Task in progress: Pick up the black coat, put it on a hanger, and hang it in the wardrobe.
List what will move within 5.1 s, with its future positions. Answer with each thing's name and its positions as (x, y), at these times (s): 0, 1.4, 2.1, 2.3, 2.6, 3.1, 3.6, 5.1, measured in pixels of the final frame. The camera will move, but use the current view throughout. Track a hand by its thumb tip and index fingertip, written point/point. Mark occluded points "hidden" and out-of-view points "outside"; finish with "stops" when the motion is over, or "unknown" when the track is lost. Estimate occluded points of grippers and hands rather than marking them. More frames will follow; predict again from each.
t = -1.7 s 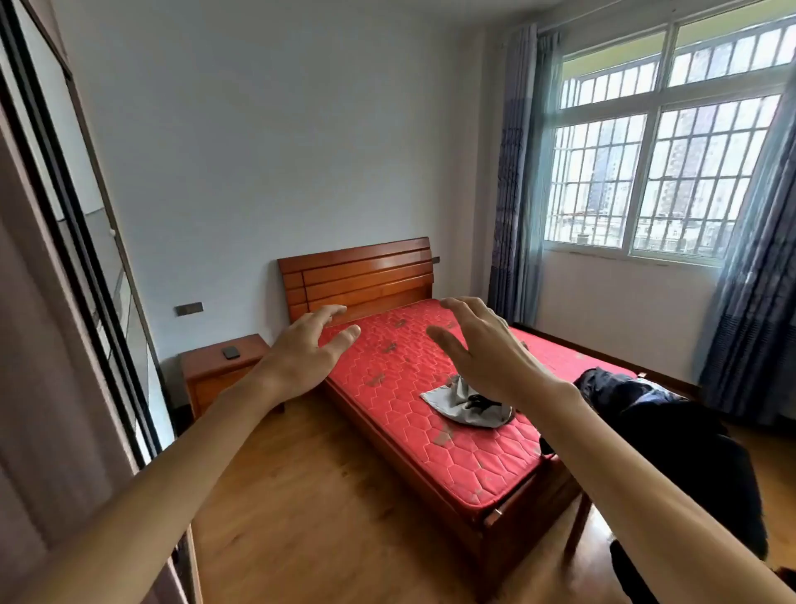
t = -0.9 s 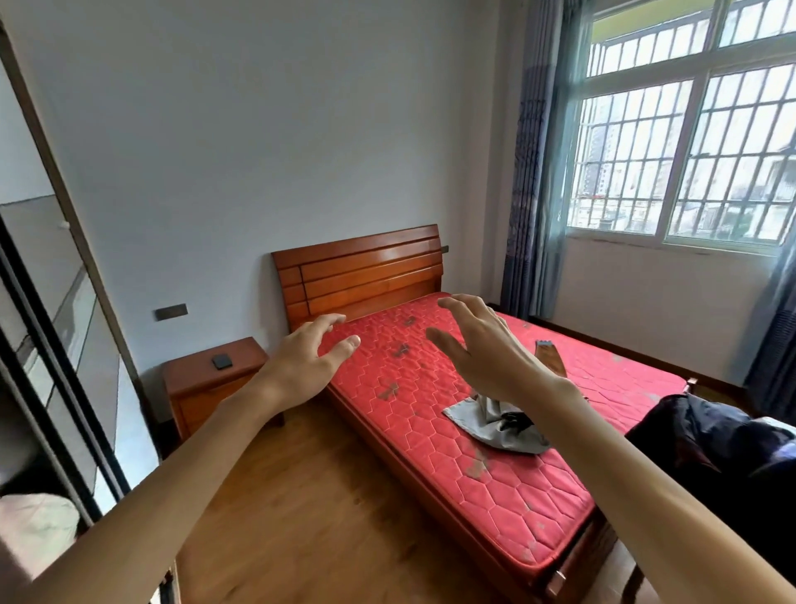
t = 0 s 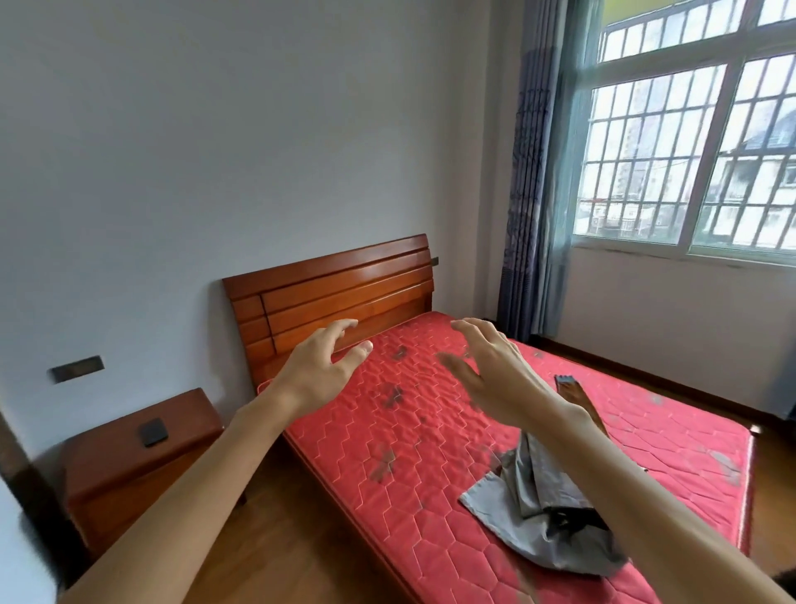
black and maroon coat: outside outside outside outside outside outside outside (776, 444)
left hand: (369, 338)/(358, 313) (504, 309)/(504, 303) (555, 360)/(560, 359) (590, 369)/(597, 369) (672, 400)/(678, 399) outside outside (785, 262)/(784, 270)
right hand: (440, 352)/(452, 318) (530, 319)/(542, 313) (576, 380)/(592, 382) (610, 389)/(630, 391) (699, 426)/(728, 432) outside outside outside

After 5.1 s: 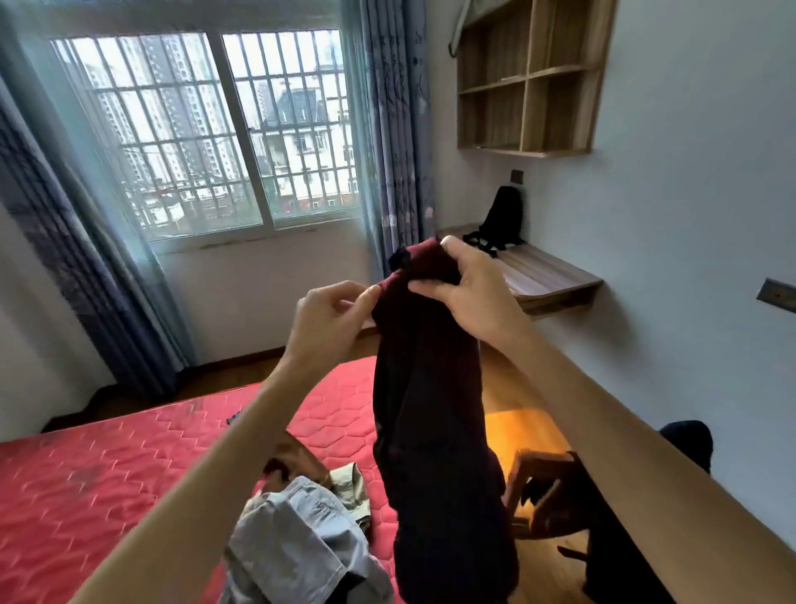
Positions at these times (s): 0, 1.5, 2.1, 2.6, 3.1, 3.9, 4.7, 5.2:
black and maroon coat: (438, 436) (292, 441) (277, 447) outside outside hidden outside hidden
left hand: (379, 283)/(382, 293) (20, 395)/outside (20, 416)/outside outside unknown
right hand: (411, 285)/(416, 265) (302, 190)/(369, 251) (254, 206)/(317, 256) outside outside unknown

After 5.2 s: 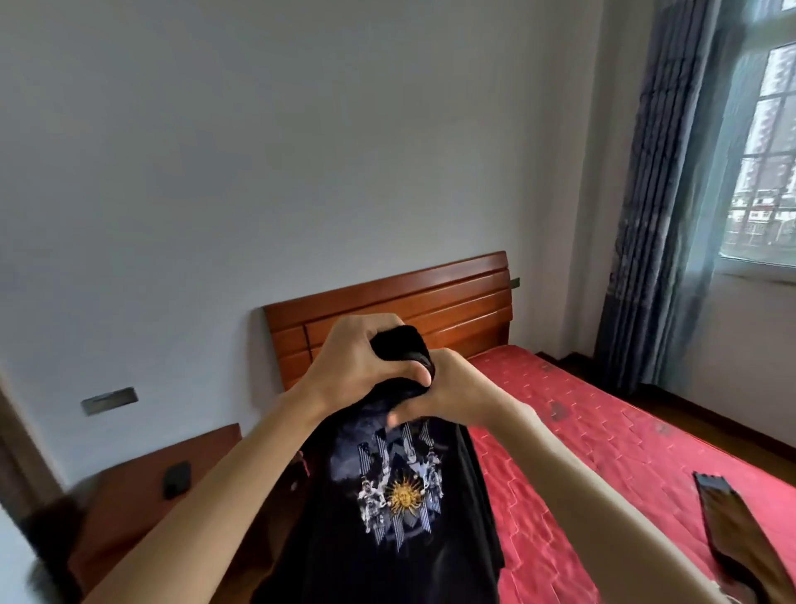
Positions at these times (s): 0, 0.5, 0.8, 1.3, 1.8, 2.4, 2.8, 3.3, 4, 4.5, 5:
black and maroon coat: (392, 498) (221, 567) outside outside outside hidden hidden hidden hidden hidden hidden
left hand: (434, 377)/(419, 353) (216, 425)/(166, 396) (26, 474)/outside outside unknown
right hand: (387, 422)/(386, 377) (262, 446)/(247, 401) (114, 578)/(107, 577) outside unknown

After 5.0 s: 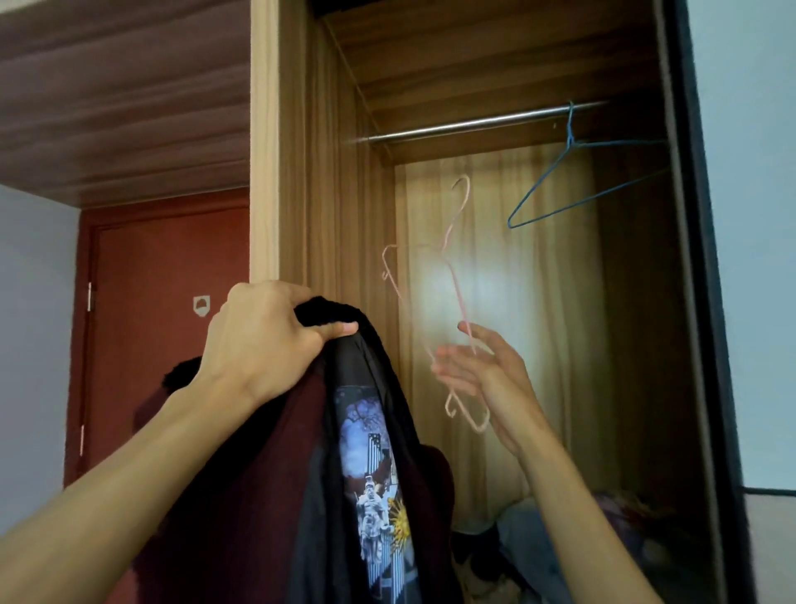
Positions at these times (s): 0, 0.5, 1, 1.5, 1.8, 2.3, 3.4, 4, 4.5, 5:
black and maroon coat: (311, 479) outside hidden hidden hidden hidden hidden hidden hidden hidden
pink hanger: (442, 311) (528, 590) hidden hidden hidden hidden hidden hidden hidden hidden
left hand: (357, 319)/(302, 343) (340, 467)/(285, 491) outside unknown
right hand: (438, 352)/(454, 330) (502, 458)/(515, 517) unknown

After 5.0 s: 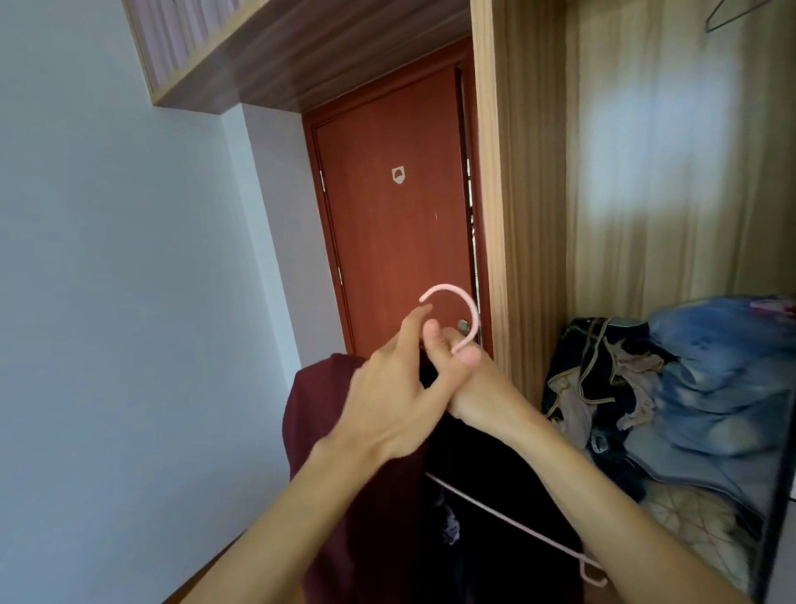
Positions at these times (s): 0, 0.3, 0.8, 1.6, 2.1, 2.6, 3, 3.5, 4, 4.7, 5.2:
black and maroon coat: (417, 498) (452, 509) (412, 524) (402, 546) (462, 539) (495, 461) (517, 423) (656, 325) (721, 196) (616, 147) (613, 110)
pink hanger: (460, 405) (491, 417) (492, 425) (431, 418) (426, 430) (403, 323) (434, 269) (586, 122) (639, 7) outside outside
left hand: (470, 349)/(442, 309) (483, 399)/(460, 359) (446, 376)/(457, 385) (374, 376)/(372, 400) (400, 403)/(398, 401) (387, 308)/(401, 303) (410, 229)/(441, 253) (499, 146)/(538, 164) (601, 58)/(603, 57) (551, 87)/(544, 80) (571, 45)/(566, 35)
right hand: (423, 320)/(415, 361) (463, 307)/(447, 341) (629, 465)/(605, 498) (539, 510)/(529, 518) (534, 296)/(516, 321) (530, 300)/(525, 326) (540, 331)/(583, 382) (639, 198)/(650, 249) (646, 60)/(673, 66) (591, 31)/(610, 24) outside

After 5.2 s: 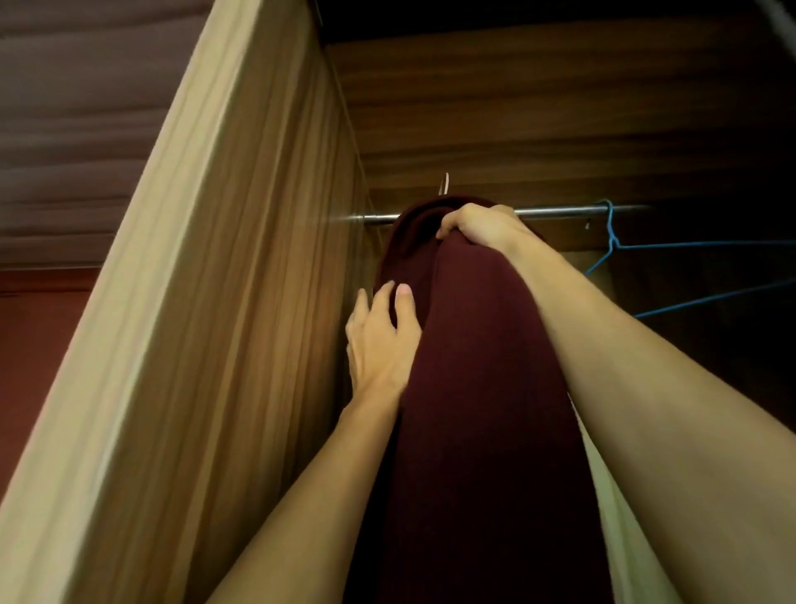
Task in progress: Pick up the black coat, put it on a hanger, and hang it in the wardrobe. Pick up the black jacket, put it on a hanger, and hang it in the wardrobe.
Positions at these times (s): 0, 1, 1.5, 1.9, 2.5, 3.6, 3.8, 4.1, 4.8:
black and maroon coat: (479, 417) (481, 475) (510, 573) hidden hidden hidden hidden hidden hidden
pink hanger: (445, 187) (442, 231) (450, 199) (450, 199) hidden hidden hidden hidden hidden
left hand: (403, 284)/(393, 274) (426, 289)/(416, 288) (432, 278)/(409, 278) unknown
right hand: (440, 229)/(457, 223) (434, 256)/(436, 279) (463, 242)/(473, 261) (437, 256)/(428, 260) unknown

